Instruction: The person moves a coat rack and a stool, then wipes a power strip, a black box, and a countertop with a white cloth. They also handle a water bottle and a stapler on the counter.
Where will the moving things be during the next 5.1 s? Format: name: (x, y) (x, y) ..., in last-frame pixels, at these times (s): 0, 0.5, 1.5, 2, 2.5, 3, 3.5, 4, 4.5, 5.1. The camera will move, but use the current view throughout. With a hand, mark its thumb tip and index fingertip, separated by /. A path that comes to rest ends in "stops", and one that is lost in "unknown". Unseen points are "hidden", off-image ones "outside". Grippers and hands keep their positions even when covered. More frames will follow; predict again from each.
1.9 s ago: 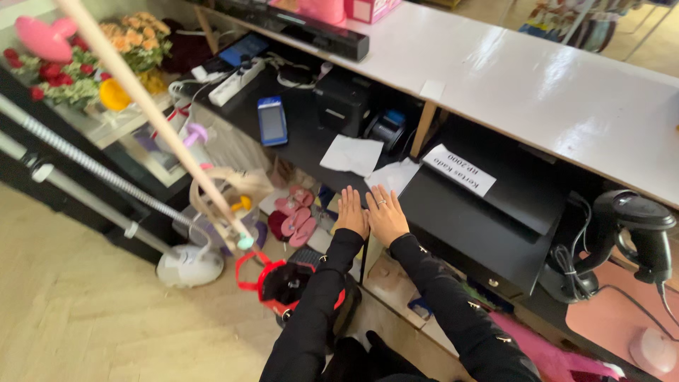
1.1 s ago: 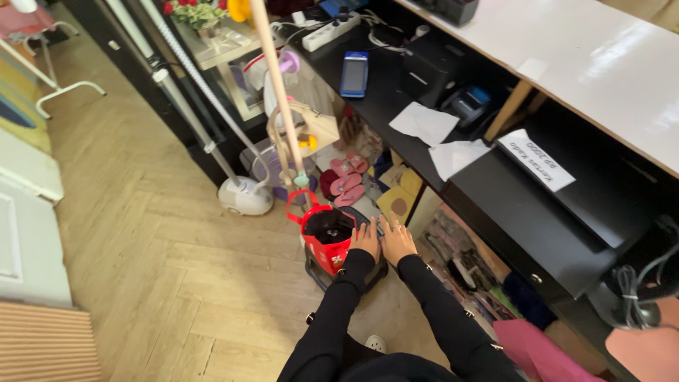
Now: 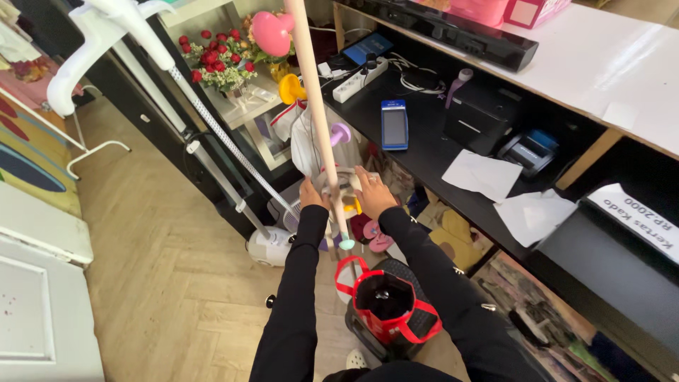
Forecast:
pink coat rack with colorful pegs: (330, 170) (325, 154) (299, 153) (257, 178) (243, 191) (191, 224) (111, 285) (12, 369) outside outside
left hand: (327, 189)/(307, 169) (332, 174)/(323, 157) (324, 168)/(319, 165) (284, 179)/(276, 177) (267, 197)/(257, 192) (209, 212)/(202, 215) (131, 268)/(124, 273) (44, 347)/(29, 356) outside outside
right hand: (357, 192)/(358, 167) (349, 178)/(351, 167) (314, 184)/(319, 180) (274, 201)/(277, 192) (260, 220)/(263, 213) (212, 236)/(224, 231) (144, 306)/(149, 290) (63, 380)/(70, 363) outside outside

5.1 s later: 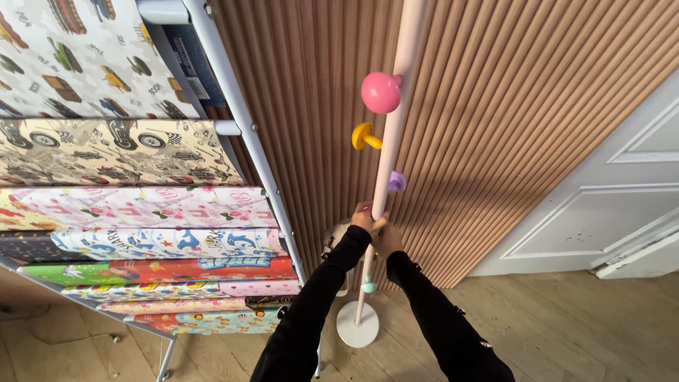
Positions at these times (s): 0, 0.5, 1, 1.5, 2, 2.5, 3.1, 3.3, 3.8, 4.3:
pink coat rack with colorful pegs: (380, 199) (377, 206) (461, 290) stops
left hand: (390, 213)/(382, 205) (388, 218)/(374, 199) (423, 261)/(424, 242) outside outside outside outside outside outside outside
right hand: (367, 231)/(374, 227) (370, 241)/(378, 221) (421, 269)/(427, 253) outside outside outside outside outside outside outside

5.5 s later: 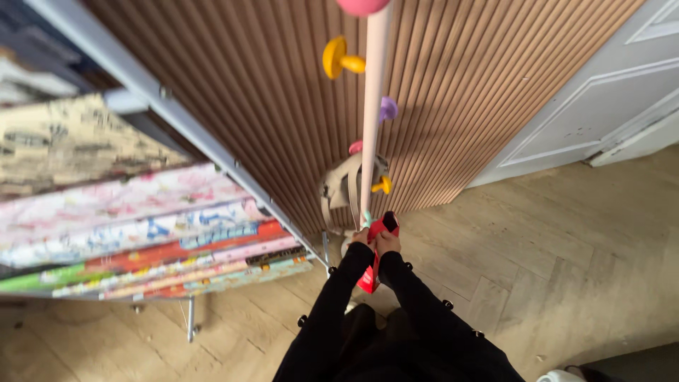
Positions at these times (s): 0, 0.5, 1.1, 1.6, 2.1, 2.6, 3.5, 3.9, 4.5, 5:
red tote bag: (377, 249) (373, 235) (377, 243) (377, 243) hidden hidden hidden hidden hidden hidden
left hand: (381, 235)/(373, 222) (378, 218)/(373, 203) (398, 217)/(394, 205) (473, 307)/(484, 303) outside outside outside outside outside outside
right hand: (374, 226)/(372, 232) (372, 219)/(376, 220) (393, 220)/(400, 219) (465, 305)/(473, 302) outside outside outside outside outside outside

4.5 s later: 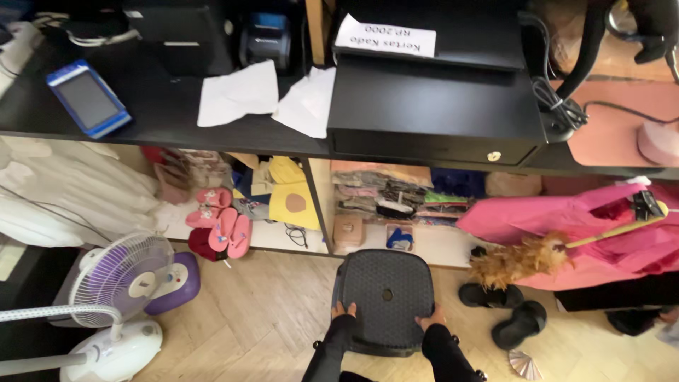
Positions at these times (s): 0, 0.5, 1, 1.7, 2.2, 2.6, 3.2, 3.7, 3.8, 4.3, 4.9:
black plastic stool: (386, 297) (369, 303) (369, 303) hidden hidden hidden hidden hidden hidden hidden hidden
blue card payment terminal: (88, 100) (88, 100) (88, 100) (88, 109) (140, 90) (133, 82) (139, 73) (139, 73) (139, 73) hidden hidden
left hand: (358, 294)/(336, 291) (323, 276)/(305, 269) (153, 206)/(142, 199) (58, 100)/(68, 107) (100, 72)/(118, 71) (109, 74)/(120, 77) outside outside outside outside outside
right hand: (408, 309)/(431, 287) (361, 287)/(378, 262) (190, 225)/(191, 208) (109, 109)/(113, 92) (144, 109)/(154, 91) (107, 79)/(111, 64) outside outside outside outside outside

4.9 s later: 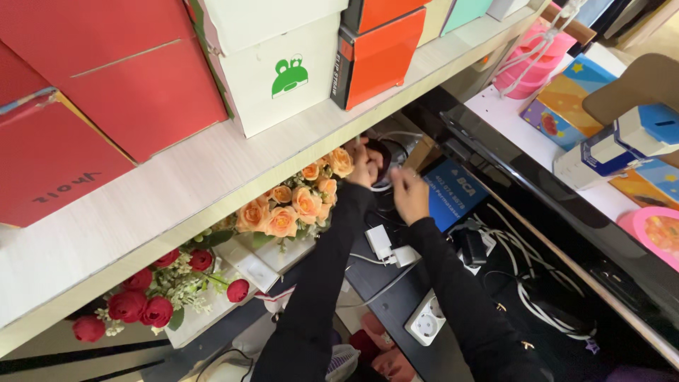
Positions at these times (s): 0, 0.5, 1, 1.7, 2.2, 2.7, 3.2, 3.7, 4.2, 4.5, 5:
white power cord with plug: (384, 183) (379, 174) (354, 181) (363, 161) (367, 164) (362, 172) (364, 165) (369, 145) (367, 149) stops
left hand: (364, 146)/(369, 143) (354, 170)/(363, 165) (349, 85)/(352, 81) (352, 64)/(351, 62) (360, 60)/(359, 59) (368, 64)/(366, 61) (382, 83)/(380, 78) (376, 67)/(375, 63) (376, 65)/(375, 60) (374, 48)/(372, 44) (376, 47)/(374, 44)
right hand: (392, 171)/(391, 174) (382, 143)/(377, 137) (382, 151)/(382, 138) (481, 76)/(482, 75) (459, 64)/(474, 47) (442, 68)/(464, 45) (452, 66)/(469, 43) (454, 65)/(474, 38) (457, 67)/(470, 38) stops

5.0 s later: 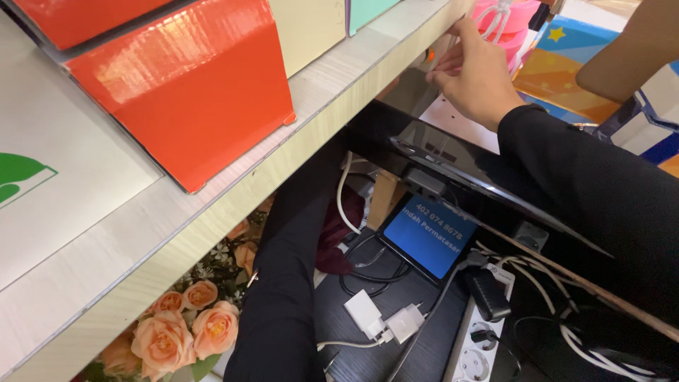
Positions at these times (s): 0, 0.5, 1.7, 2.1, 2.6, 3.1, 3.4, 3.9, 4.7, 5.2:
white power cord with plug: (341, 194) (342, 195) (347, 204) (350, 203) (374, 217) stops
left hand: (323, 67)/(321, 63) (320, 69)/(318, 63) (321, 90)/(315, 80) (321, 71)/(314, 60) (366, 99)/(351, 83) (522, 297)/(480, 248) (622, 323)/(544, 254) (635, 315)/(568, 254) outside outside
right hand: (434, 76)/(446, 34) (423, 67)/(447, 40) (433, 68)/(452, 49) (436, 61)/(462, 32) (457, 173)/(481, 141) outside outside outside outside outside

